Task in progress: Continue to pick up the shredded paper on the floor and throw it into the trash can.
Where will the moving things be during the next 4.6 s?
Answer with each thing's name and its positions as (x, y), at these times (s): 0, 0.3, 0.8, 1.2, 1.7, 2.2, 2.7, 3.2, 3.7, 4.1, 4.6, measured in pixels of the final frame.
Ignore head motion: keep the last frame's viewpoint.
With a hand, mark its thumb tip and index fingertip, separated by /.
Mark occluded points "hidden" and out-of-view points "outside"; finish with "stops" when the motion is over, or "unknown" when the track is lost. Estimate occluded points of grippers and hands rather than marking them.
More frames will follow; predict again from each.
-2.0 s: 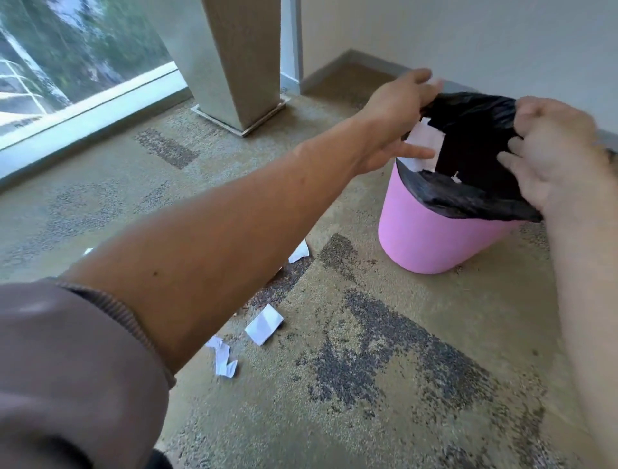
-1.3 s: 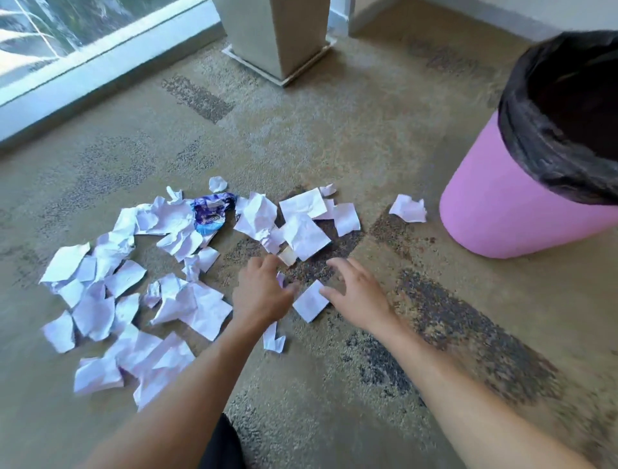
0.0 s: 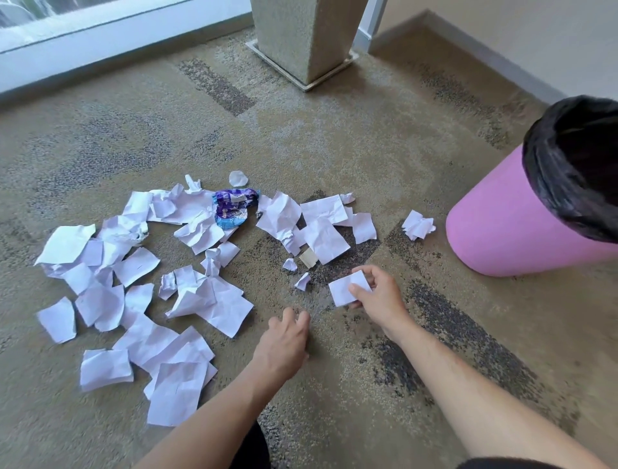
square white paper piece: (349, 288) (353, 286) (338, 228) (336, 234) hidden hidden hidden hidden hidden hidden hidden
bunch of paper scraps with purple wrapper: (311, 227) (311, 227) (311, 227) (311, 227) (316, 232) (317, 246) (327, 249) (378, 224) outside outside hidden
left hand: (303, 350)/(299, 322) (292, 313)/(292, 318) (310, 236)/(298, 224) (298, 205)/(275, 185) (312, 219)/(290, 184) (325, 275)/(319, 213) (308, 248)/(309, 232) (348, 225)/(349, 227) (614, 131)/outside outside (566, 90)/(568, 93)
right hand: (353, 288)/(353, 275) (357, 285)/(357, 273) (343, 225)/(352, 216) (385, 220)/(403, 210) (348, 204)/(354, 193) (319, 252)/(324, 216) (337, 253)/(344, 244) (410, 218)/(419, 211) outside outside outside

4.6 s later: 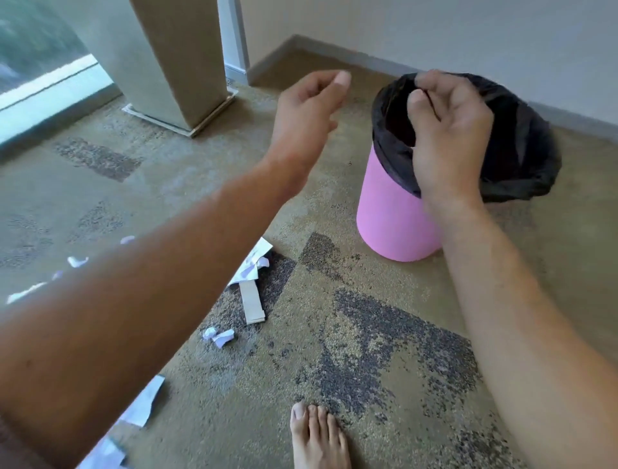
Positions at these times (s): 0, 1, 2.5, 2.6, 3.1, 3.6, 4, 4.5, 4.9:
bunch of paper scraps with cream strip: (251, 271) (239, 255) (249, 294) (242, 296) (203, 299) (248, 248) (364, 118) (468, 125) hidden
left hand: (345, 78)/(353, 80) (208, 329)/(223, 312) (236, 271)/(236, 273) (224, 273)/(228, 277) (178, 294)/(182, 296) (223, 258)/(218, 239) (337, 116)/(338, 101) (485, 50)/(475, 79) (427, 60)/(429, 68)
right hand: (414, 98)/(413, 84) (248, 286)/(235, 270) (247, 296)/(265, 270) (241, 305)/(262, 275) (234, 307)/(237, 290) (257, 241)/(263, 234) (380, 106)/(379, 106) (500, 85)/(480, 106) (490, 81)/(490, 76)

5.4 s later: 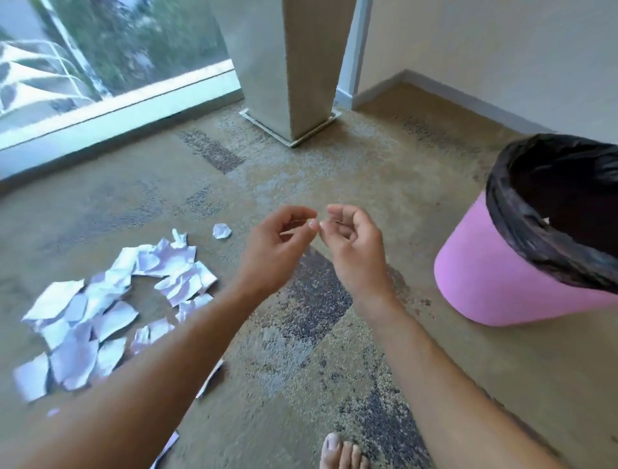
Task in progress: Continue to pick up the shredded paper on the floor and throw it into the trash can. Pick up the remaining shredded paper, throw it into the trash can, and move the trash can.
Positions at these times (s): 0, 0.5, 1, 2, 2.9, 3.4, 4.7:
bunch of flat white paper pieces: (129, 391) (129, 391) (125, 414) (142, 420) (473, 223) outside hidden
left hand: (316, 223)/(318, 217) (150, 370)/(137, 348) (148, 419)/(95, 373) (158, 416)/(141, 404) (404, 194)/(382, 190) outside/(595, 145) (153, 267)/(135, 264)
right hand: (319, 221)/(326, 209) (194, 351)/(210, 321) (156, 393)/(159, 322) (175, 396)/(166, 376) (482, 239)/(515, 210) outside (191, 274)/(206, 248)

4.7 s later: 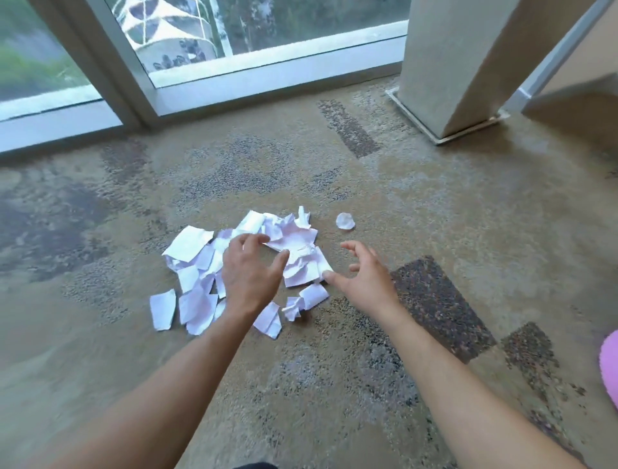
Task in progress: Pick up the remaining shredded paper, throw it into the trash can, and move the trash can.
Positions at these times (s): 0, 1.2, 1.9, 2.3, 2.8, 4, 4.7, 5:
bunch of crumpled white paper scraps: (285, 237) (265, 245) (359, 222) (581, 214) outside hidden hidden hidden
bunch of torn white paper scraps: (198, 300) (198, 300) (198, 300) (198, 300) (198, 300) (198, 300) (229, 304) (274, 296)
left hand: (287, 250)/(269, 240) (254, 268)/(263, 255) (345, 239)/(339, 232) (576, 256)/(596, 256) outside (430, 256)/(429, 254) (212, 290)/(186, 282) (274, 299)/(255, 275)
right hand: (324, 272)/(341, 245) (279, 256)/(278, 247) (374, 242)/(381, 235) outside outside (439, 271)/(442, 257) (349, 281)/(369, 252) (321, 302)/(332, 268)

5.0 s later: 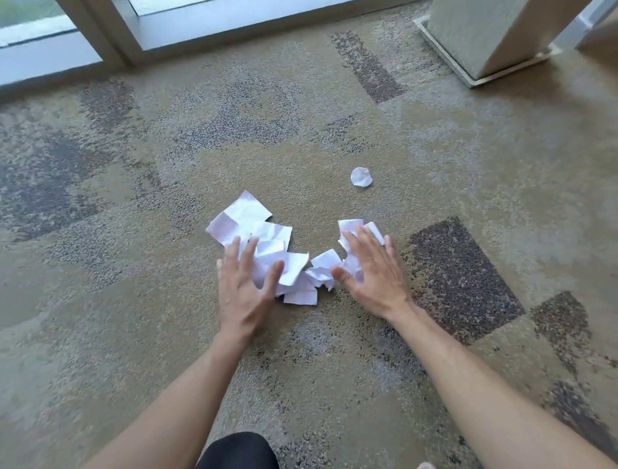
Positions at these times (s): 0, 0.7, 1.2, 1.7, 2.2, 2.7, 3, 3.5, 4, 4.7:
bunch of torn white paper scraps: (280, 259) (278, 260) (284, 267) (285, 266) (289, 267) (308, 270) (308, 269) (342, 263) (580, 251) outside
small round paper scrap: (361, 177) (361, 177) (361, 177) (353, 180) (363, 219) hidden hidden hidden hidden hidden
left hand: (281, 262)/(258, 236) (277, 219)/(267, 200) (274, 241)/(267, 220) (285, 260)/(271, 228) (284, 260)/(269, 229) (320, 305)/(299, 235) (312, 296)/(308, 270) (330, 250)/(325, 249) (578, 243)/(581, 244) unknown
right hand: (334, 265)/(345, 229) (334, 203)/(343, 178) (361, 192)/(363, 177) (359, 180)/(355, 172) (358, 216)/(358, 217) (322, 292)/(335, 231) (339, 278)/(322, 262) (365, 273)/(370, 267) outside unknown

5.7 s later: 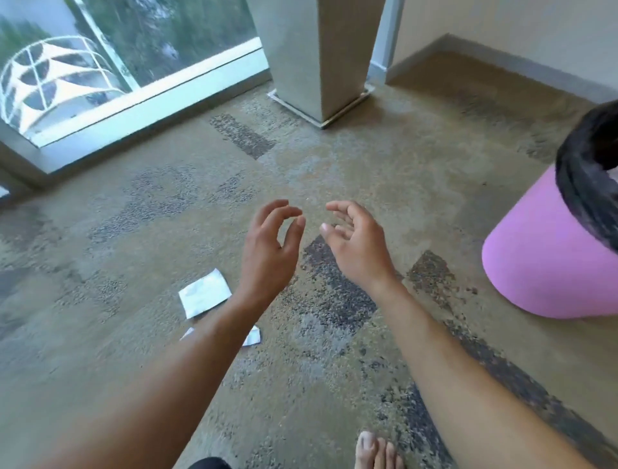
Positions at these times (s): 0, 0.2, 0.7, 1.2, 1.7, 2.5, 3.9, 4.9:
pink trash can with black liner: (558, 232) (558, 232) (558, 232) (558, 232) (558, 232) (558, 232) (558, 232) (608, 231)
few flat white paper scraps: (212, 302) (212, 302) (219, 296) (216, 296) (220, 304) (266, 311) outside hidden
left hand: (301, 218)/(303, 214) (241, 267)/(236, 258) (202, 332)/(195, 316) (216, 290)/(187, 281) (212, 291)/(202, 296) (247, 323)/(240, 320) outside outside/(583, 145)
right hand: (323, 224)/(325, 206) (271, 269)/(270, 252) (265, 279)/(243, 261) (240, 290)/(234, 279) (258, 296)/(243, 298) (292, 304)/(287, 289) outside outside

